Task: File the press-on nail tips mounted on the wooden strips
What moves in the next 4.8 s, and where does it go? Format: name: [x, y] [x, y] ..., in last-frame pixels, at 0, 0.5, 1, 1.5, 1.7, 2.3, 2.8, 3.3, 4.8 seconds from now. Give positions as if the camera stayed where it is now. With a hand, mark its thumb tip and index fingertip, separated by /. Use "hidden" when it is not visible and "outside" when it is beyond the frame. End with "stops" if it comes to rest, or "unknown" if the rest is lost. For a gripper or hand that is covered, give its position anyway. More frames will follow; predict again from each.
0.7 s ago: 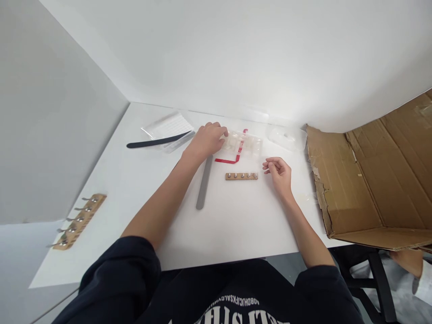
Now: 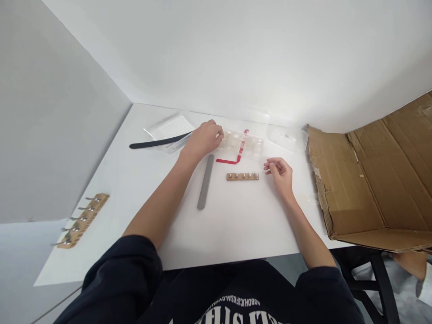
clear press-on nail tip: hidden hidden hidden hidden hidden [223, 136] [248, 127] [278, 146] [284, 157]
left hand: [219, 137]/[221, 141] [223, 139]/[224, 143] [227, 140]/[226, 143] [224, 139]/[223, 142] [227, 140]/[224, 143] [223, 136]/[222, 140] [250, 123]/[246, 139] [280, 143]/[266, 156] [287, 154]/[269, 171]

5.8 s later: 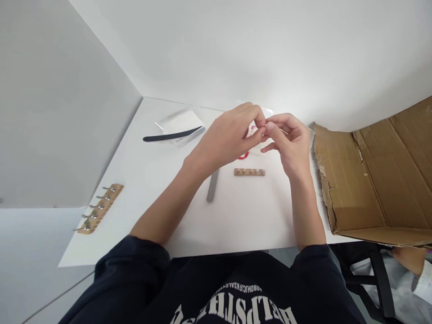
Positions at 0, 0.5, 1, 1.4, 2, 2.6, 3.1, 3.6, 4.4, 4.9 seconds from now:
black tapered nail file: hidden hidden hidden hidden hidden hidden hidden [192, 154] [256, 191] [255, 187]
clear press-on nail tip: [266, 128] [265, 131] [267, 133] [269, 132] [270, 128] [281, 116] [288, 114] [280, 125] [277, 170] [265, 180]
left hand: [267, 129]/[259, 134] [268, 132]/[260, 138] [265, 133]/[275, 128] [265, 134]/[273, 134] [268, 131]/[270, 129] [244, 125]/[244, 127] [233, 130]/[233, 130] [196, 159]/[191, 153] [260, 198]/[264, 190] [257, 191]/[262, 184]
right hand: [269, 123]/[265, 126] [271, 129]/[267, 129] [273, 126]/[267, 130] [274, 126]/[268, 132] [275, 121]/[268, 129] [287, 112]/[282, 123] [294, 111]/[287, 116] [296, 128]/[288, 121] [280, 172]/[278, 169] [269, 183]/[267, 181]

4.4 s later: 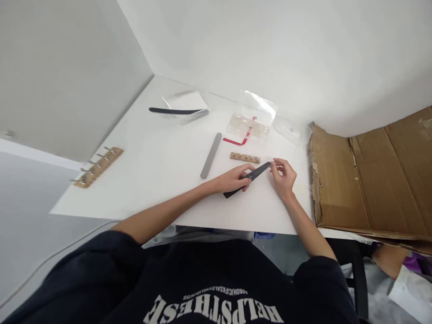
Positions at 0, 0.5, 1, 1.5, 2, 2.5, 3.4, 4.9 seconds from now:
black tapered nail file: [249, 177] [247, 172] [247, 174] [248, 176] [247, 175] [246, 176] [243, 171] [188, 146]
clear press-on nail tip: [271, 162] [259, 169] [259, 170] [257, 171] [253, 172] [251, 173] [258, 167] [262, 164]
left hand: [251, 184]/[257, 178] [250, 178]/[255, 173] [250, 178]/[256, 172] [250, 179]/[255, 174] [250, 180]/[254, 175] [250, 179]/[254, 174] [253, 178]/[258, 166] [190, 149]/[189, 141]
right hand: [273, 164]/[273, 161] [262, 172]/[260, 169] [260, 172]/[259, 169] [259, 173]/[257, 171] [257, 174]/[255, 173] [256, 175]/[255, 173] [262, 169]/[262, 168] [265, 166]/[266, 167]

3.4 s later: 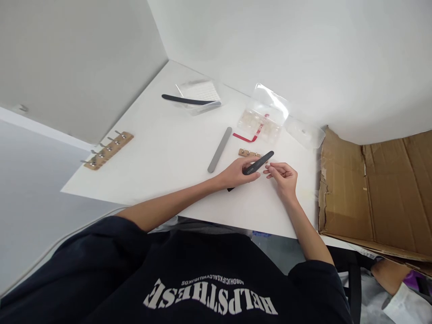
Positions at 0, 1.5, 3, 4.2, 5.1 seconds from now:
black tapered nail file: [252, 168] [197, 135] [183, 132] stops
grey nail buffer file: [220, 149] [220, 149] [254, 166] [258, 165] [259, 166]
clear press-on nail tip: [267, 166] [270, 163] [268, 156] [263, 162] [260, 163]
left hand: [260, 176]/[266, 164] [199, 139]/[198, 131] [262, 160]/[262, 165] [258, 164]/[263, 162] [262, 160]/[260, 174]
right hand: [270, 168]/[270, 167] [273, 165]/[274, 166] [272, 155]/[273, 159] [265, 158]/[268, 168] [259, 164]/[265, 165]

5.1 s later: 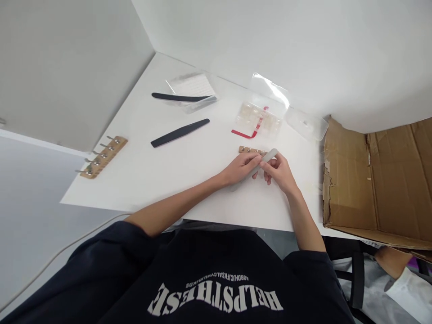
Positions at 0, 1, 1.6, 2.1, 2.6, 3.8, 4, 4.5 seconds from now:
clear press-on nail tip: [261, 160] [260, 154] [258, 151] [259, 157] [260, 160] [255, 154] [247, 136] [251, 143]
left hand: [264, 157]/[262, 171] [256, 160]/[251, 165] [260, 150]/[251, 156] [258, 157]/[258, 162] [262, 157]/[256, 163] [256, 153]/[252, 158] [247, 138]/[241, 147] unknown
right hand: [260, 162]/[266, 162] [264, 164]/[258, 171] [254, 169]/[254, 172] [260, 161]/[255, 167] [261, 162]/[260, 175] [255, 163]/[261, 176] stops

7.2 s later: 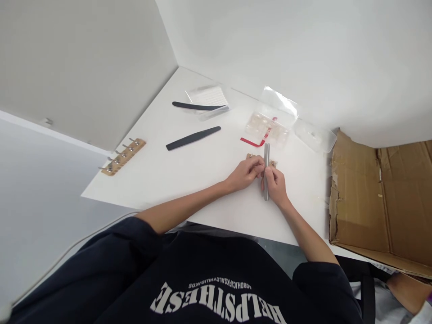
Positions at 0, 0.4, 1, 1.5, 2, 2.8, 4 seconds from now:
clear press-on nail tip: [263, 167] [261, 160] [263, 163] [262, 162] [262, 162] [260, 159] [263, 164]

